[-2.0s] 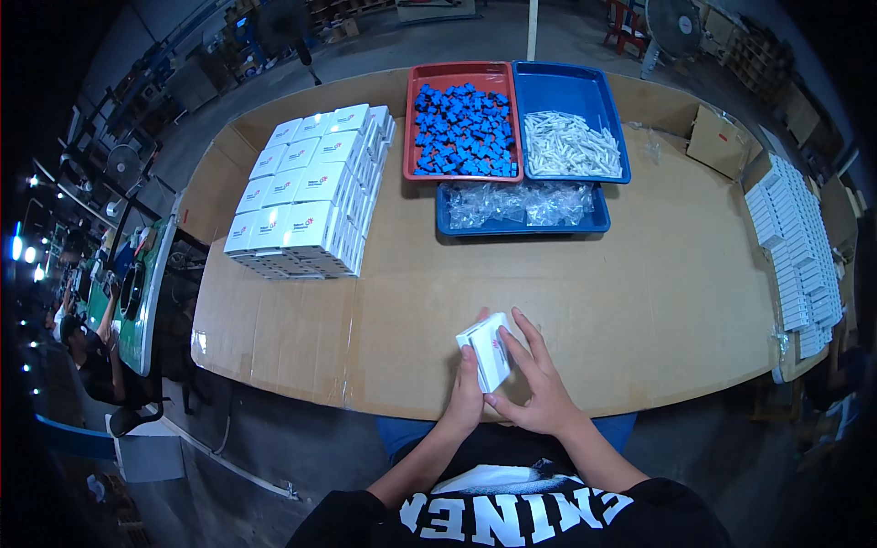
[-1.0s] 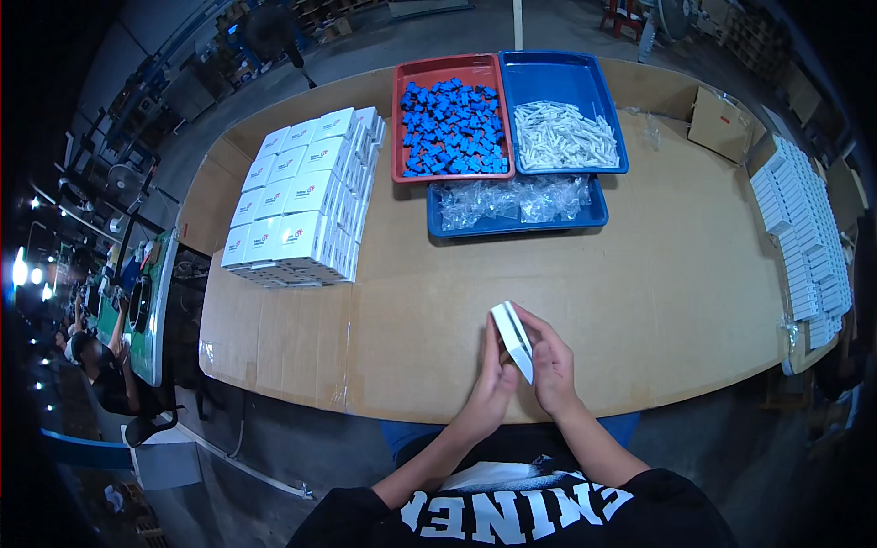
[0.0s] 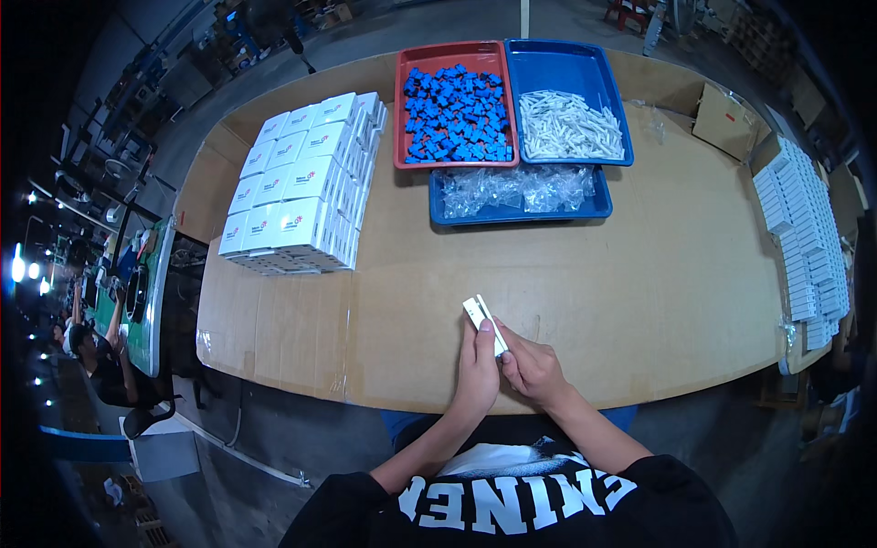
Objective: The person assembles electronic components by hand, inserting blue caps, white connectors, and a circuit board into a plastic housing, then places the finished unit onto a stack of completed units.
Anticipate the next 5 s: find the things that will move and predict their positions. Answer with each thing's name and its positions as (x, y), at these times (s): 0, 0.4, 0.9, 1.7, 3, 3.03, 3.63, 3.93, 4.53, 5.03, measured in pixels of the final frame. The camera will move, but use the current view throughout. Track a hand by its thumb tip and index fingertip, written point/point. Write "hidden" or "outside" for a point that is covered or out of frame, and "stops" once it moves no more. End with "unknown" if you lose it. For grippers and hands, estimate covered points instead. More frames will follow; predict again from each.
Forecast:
small white cardboard box: (485, 325) (477, 325) (500, 326) (474, 326) (474, 333) (473, 333) (470, 345) (468, 355) (466, 329) (502, 347)
left hand: (482, 323)/(486, 308) (465, 316)/(487, 319) (515, 361)/(471, 289) (457, 333)/(469, 294) (476, 359)/(450, 294) (477, 360)/(451, 295) (478, 377)/(456, 308) (459, 384)/(459, 316) (432, 327)/(458, 294) (467, 324)/(510, 320)
right hand: (501, 352)/(498, 321) (503, 342)/(496, 321) (510, 331)/(504, 308) (480, 362)/(486, 321) (480, 342)/(482, 313) (480, 343)/(483, 313) (475, 350)/(474, 317) (477, 357)/(472, 322) (480, 368)/(485, 311) (490, 386)/(494, 331)

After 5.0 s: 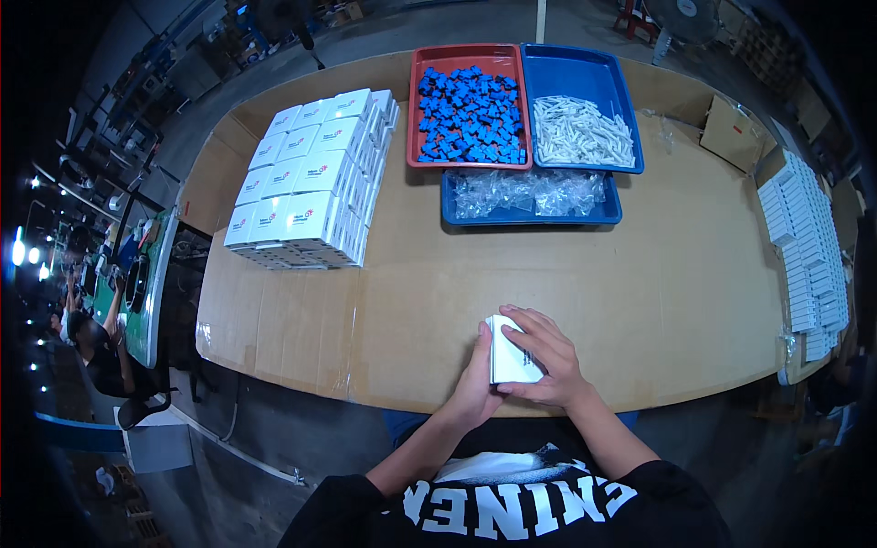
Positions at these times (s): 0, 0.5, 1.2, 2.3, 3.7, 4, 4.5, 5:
small white cardboard box: (511, 349) (489, 324) (491, 326) (506, 332) (492, 340) (485, 350) (475, 351) (497, 344)
left hand: (476, 325)/(519, 323) (483, 323)/(469, 296) (492, 328)/(487, 309) (515, 355)/(474, 288) (497, 363)/(472, 299) (496, 371)/(476, 314) (466, 375)/(464, 312) (469, 325)/(505, 319)
right hand: (499, 387)/(504, 332) (512, 347)/(507, 309) (507, 352)/(505, 324) (513, 342)/(510, 316) (498, 343)/(498, 316) (486, 352)/(487, 319) (487, 348)/(480, 321) (492, 383)/(493, 326)

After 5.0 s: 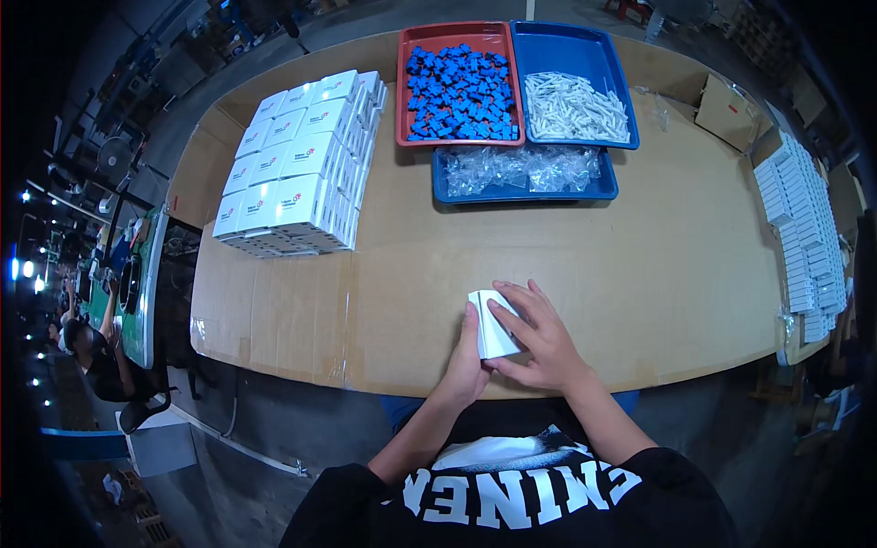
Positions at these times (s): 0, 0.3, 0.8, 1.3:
small white cardboard box: (495, 325) (504, 329) (508, 312) (482, 308)
left hand: (466, 305)/(502, 299) (476, 306)/(514, 306) (504, 328)/(494, 284) (481, 311)/(483, 294)
right hand: (491, 365)/(490, 306) (490, 370)/(502, 310) (523, 311)/(510, 281) (500, 340)/(498, 303)

